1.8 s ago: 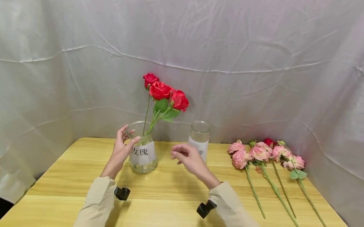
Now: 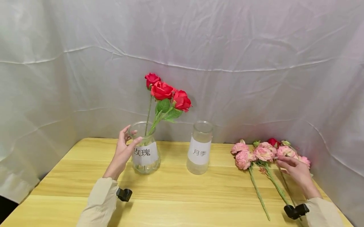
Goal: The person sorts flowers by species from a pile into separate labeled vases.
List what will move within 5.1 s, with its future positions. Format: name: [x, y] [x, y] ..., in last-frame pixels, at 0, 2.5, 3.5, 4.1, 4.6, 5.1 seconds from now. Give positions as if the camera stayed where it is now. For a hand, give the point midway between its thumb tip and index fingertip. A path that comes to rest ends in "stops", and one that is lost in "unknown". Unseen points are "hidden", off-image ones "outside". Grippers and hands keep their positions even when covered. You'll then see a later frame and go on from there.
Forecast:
red rosebud on thin stem: [278, 164] [282, 156] [279, 134] [275, 130] [262, 121] [246, 110]
right hand: [277, 159] [282, 169] [267, 146] [259, 141] [245, 135] [231, 126]

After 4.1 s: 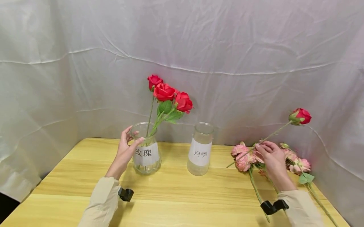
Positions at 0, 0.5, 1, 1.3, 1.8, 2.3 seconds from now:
red rosebud on thin stem: [275, 132] [262, 123] [248, 112] [239, 105] [227, 97] hidden
right hand: [259, 143] [245, 137] [232, 128] [223, 124] [207, 115] unknown

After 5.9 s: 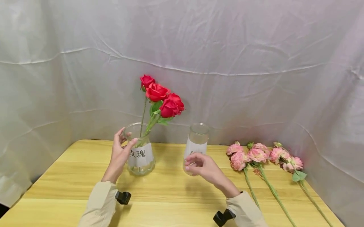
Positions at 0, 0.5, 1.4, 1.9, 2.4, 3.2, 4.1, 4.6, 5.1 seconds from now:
pink flower sprig with short stem: [244, 166] [244, 166] [244, 166] [244, 166] [244, 166] [244, 166] [245, 166] [242, 165] [243, 159]
left hand: [130, 133] [131, 134] [173, 157] [189, 151] [193, 152] stops
right hand: [187, 165] [215, 162] [251, 167] [256, 167] [255, 168] [253, 166] [248, 178] [242, 177] [242, 169]

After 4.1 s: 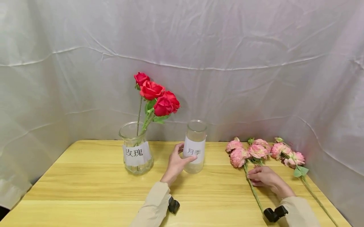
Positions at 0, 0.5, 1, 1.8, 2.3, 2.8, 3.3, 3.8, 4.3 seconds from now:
pink flower sprig with short stem: [244, 164] [240, 163] [240, 157] [247, 136] [247, 120] [243, 105] [231, 102] [213, 104] hidden
right hand: [248, 175] [241, 174] [241, 166] [243, 144] [242, 127] [237, 110] [226, 107] [210, 112] unknown

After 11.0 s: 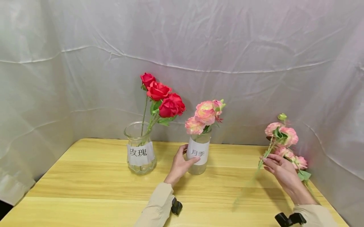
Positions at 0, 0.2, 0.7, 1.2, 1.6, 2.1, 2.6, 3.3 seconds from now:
pink flower sprig with long stem: [268, 152] [270, 148] [274, 138] [278, 126] [279, 117] [279, 102] [268, 95] [254, 94]
right hand: [264, 157] [265, 153] [266, 143] [269, 130] [270, 120] [266, 107] [256, 102] [240, 106]

